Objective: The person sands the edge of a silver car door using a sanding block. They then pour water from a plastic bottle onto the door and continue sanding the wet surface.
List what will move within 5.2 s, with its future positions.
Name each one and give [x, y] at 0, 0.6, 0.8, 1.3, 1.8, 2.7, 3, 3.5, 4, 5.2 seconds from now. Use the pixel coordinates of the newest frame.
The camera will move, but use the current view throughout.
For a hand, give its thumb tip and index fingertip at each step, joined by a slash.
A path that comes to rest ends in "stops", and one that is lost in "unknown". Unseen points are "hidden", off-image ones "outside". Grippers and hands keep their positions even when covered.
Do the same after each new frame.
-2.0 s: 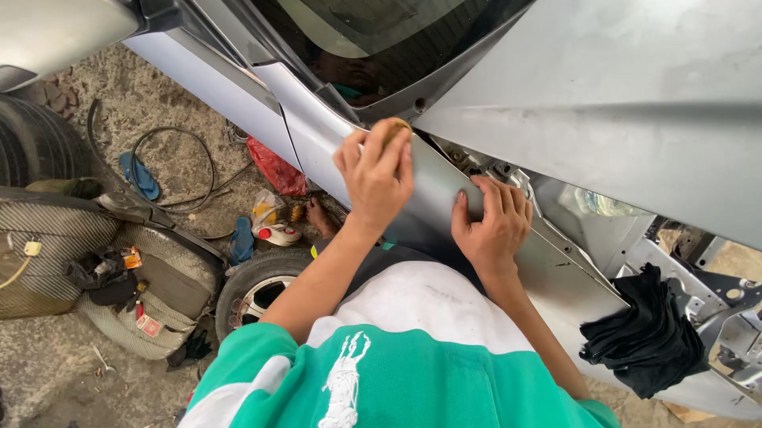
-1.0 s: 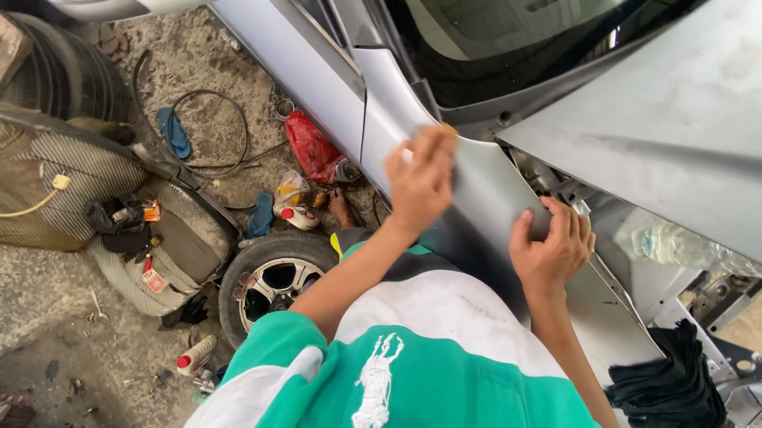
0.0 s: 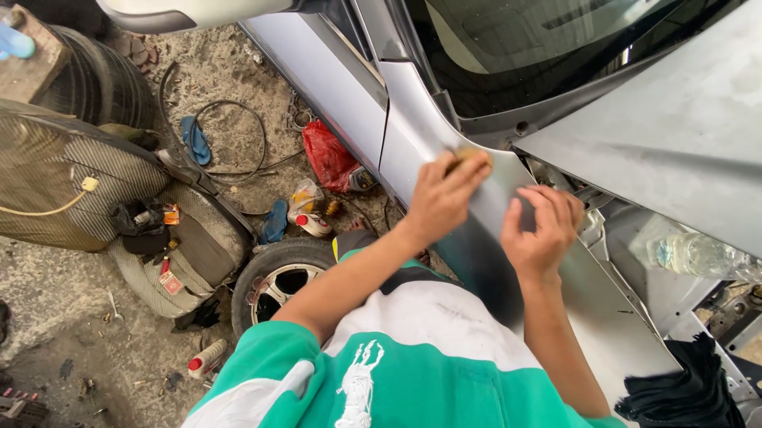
tan sanding sponge: [473, 160] [434, 114] [418, 101] [428, 118] [432, 130] [427, 132] [417, 103] [437, 153] [439, 154] [465, 186]
left hand: [466, 181]/[491, 165] [423, 134]/[447, 119] [418, 121]/[434, 110] [434, 133]/[445, 125] [437, 146]/[441, 136] [435, 128]/[428, 128] [427, 106]/[424, 109] [446, 155]/[439, 152] [448, 149]/[440, 151] [468, 179]/[462, 186]
right hand: [517, 198]/[520, 191] [487, 166]/[481, 160] [486, 164]/[478, 160] [473, 162]/[470, 148] [471, 160]/[466, 150] [469, 159]/[466, 149] [467, 160]/[465, 150] [471, 158]/[466, 149] [471, 162]/[465, 153] [502, 180]/[493, 177]

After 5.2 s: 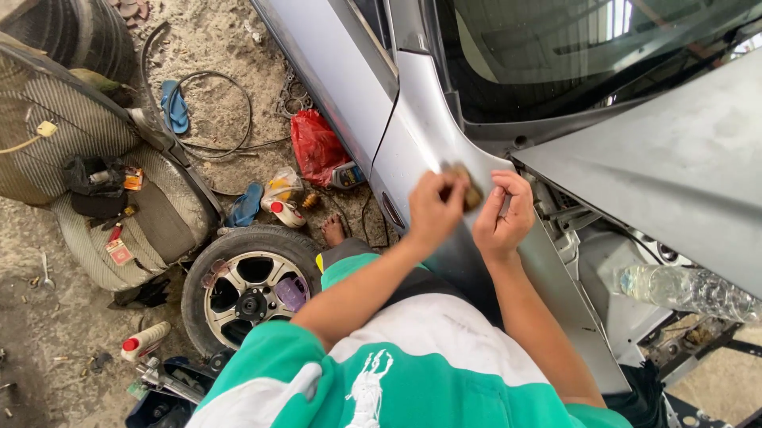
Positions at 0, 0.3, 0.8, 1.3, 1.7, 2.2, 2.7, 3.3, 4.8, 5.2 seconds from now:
tan sanding sponge: [462, 188] [444, 144] [432, 136] [454, 159] [431, 126] [428, 126] [439, 154] [456, 168] [419, 110] [410, 97]
left hand: [466, 182]/[459, 187] [442, 129]/[436, 136] [436, 131]/[434, 136] [468, 172]/[461, 162] [437, 138]/[428, 126] [438, 134]/[428, 125] [448, 167]/[443, 157] [463, 180]/[460, 173] [430, 119]/[418, 110] [421, 103]/[409, 94]
right hand: [503, 184]/[494, 180] [489, 185]/[484, 184] [484, 185]/[482, 186] [474, 175]/[475, 174] [467, 174]/[470, 173] [461, 172]/[466, 171] stops

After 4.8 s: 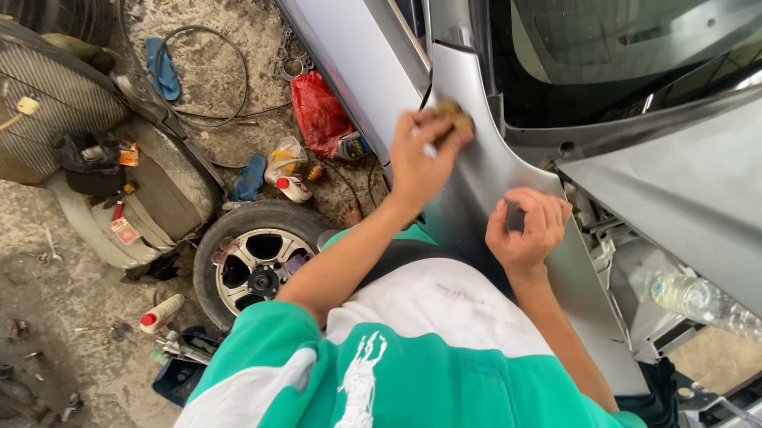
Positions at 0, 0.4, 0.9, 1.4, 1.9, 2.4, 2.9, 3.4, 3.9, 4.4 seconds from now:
tan sanding sponge: [454, 120] [444, 106] [457, 103] [465, 135] [453, 134] [455, 151] [464, 160] [461, 173] [472, 176] [473, 138]
left hand: [466, 130]/[453, 120] [457, 114]/[445, 103] [470, 115]/[457, 105] [477, 147]/[464, 138] [466, 135]/[456, 137] [462, 151]/[455, 145] [467, 145]/[449, 144] [477, 180]/[450, 151] [462, 180]/[464, 167] [482, 163]/[466, 136]
right hand: [504, 199]/[505, 199] [500, 199]/[502, 198] [499, 198]/[499, 198] [500, 197]/[499, 197] [496, 195]/[495, 196] [494, 194]/[494, 194] [494, 196]/[494, 197] [486, 195]/[490, 191] [483, 180]/[492, 159] [529, 164]/[523, 163]

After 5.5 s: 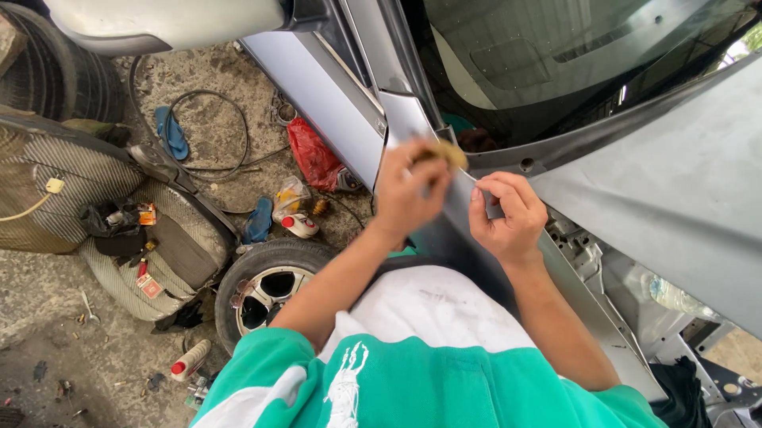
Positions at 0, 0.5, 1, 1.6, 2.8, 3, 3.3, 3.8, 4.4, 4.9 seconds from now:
tan sanding sponge: [443, 156] [422, 136] [415, 123] [435, 148] [455, 190] [432, 147] [453, 181] [446, 185] [407, 116] [439, 145]
left hand: [449, 167]/[447, 164] [432, 146]/[428, 135] [421, 135]/[414, 126] [442, 163]/[438, 153] [458, 204]/[461, 195] [437, 162]/[434, 148] [458, 195]/[457, 184] [449, 196]/[447, 191] [422, 130]/[411, 124] [446, 159]/[441, 154]
right hand: [480, 185]/[477, 186] [489, 191]/[484, 188] [492, 194]/[484, 189] [494, 201]/[482, 188] [485, 198]/[482, 189] [487, 199]/[483, 190] [481, 196]/[479, 189] [478, 196]/[477, 190] [486, 199]/[483, 190] [486, 195]/[482, 188]

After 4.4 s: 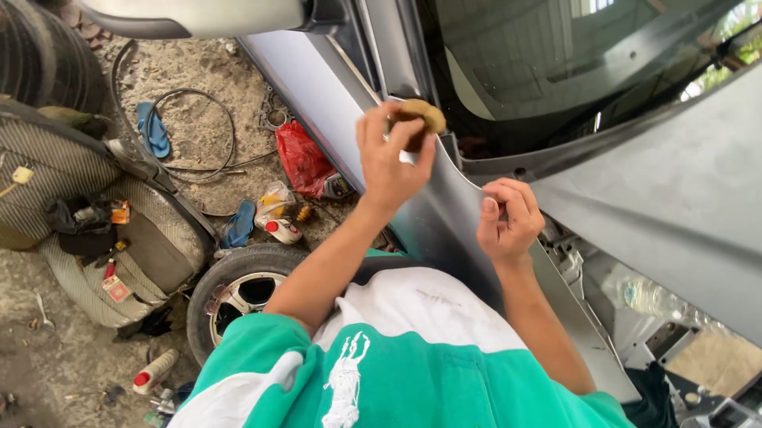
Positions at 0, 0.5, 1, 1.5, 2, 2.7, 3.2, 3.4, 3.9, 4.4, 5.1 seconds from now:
tan sanding sponge: [418, 119] [446, 148] [459, 186] [456, 165] [423, 115] [453, 186] [424, 151] [442, 175] [449, 193] [457, 210] [427, 174]
left hand: [431, 133]/[422, 126] [451, 162]/[449, 156] [466, 199]/[466, 195] [458, 176]/[461, 173] [426, 128]/[424, 123] [451, 197]/[455, 197] [430, 161]/[432, 169] [441, 183]/[440, 181] [452, 207]/[458, 209] [457, 219]/[456, 220] [427, 184]/[425, 189]

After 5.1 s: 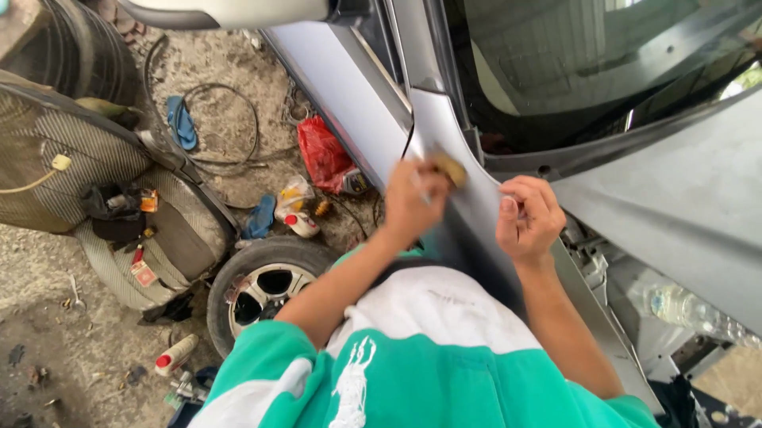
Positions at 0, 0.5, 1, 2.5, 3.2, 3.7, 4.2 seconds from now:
tan sanding sponge: [446, 171] [463, 199] [453, 189] [438, 147] [461, 190] [458, 176] [435, 157]
left hand: [446, 181]/[444, 186] [466, 208]/[460, 211] [451, 192]/[450, 204] [448, 155]/[432, 158] [468, 203]/[461, 179] [462, 189]/[464, 175] [444, 164]/[434, 156]
right hand: [506, 198]/[500, 191] [503, 194]/[498, 191] [502, 194]/[497, 192] [469, 178]/[476, 179] [478, 152]/[474, 153] stops

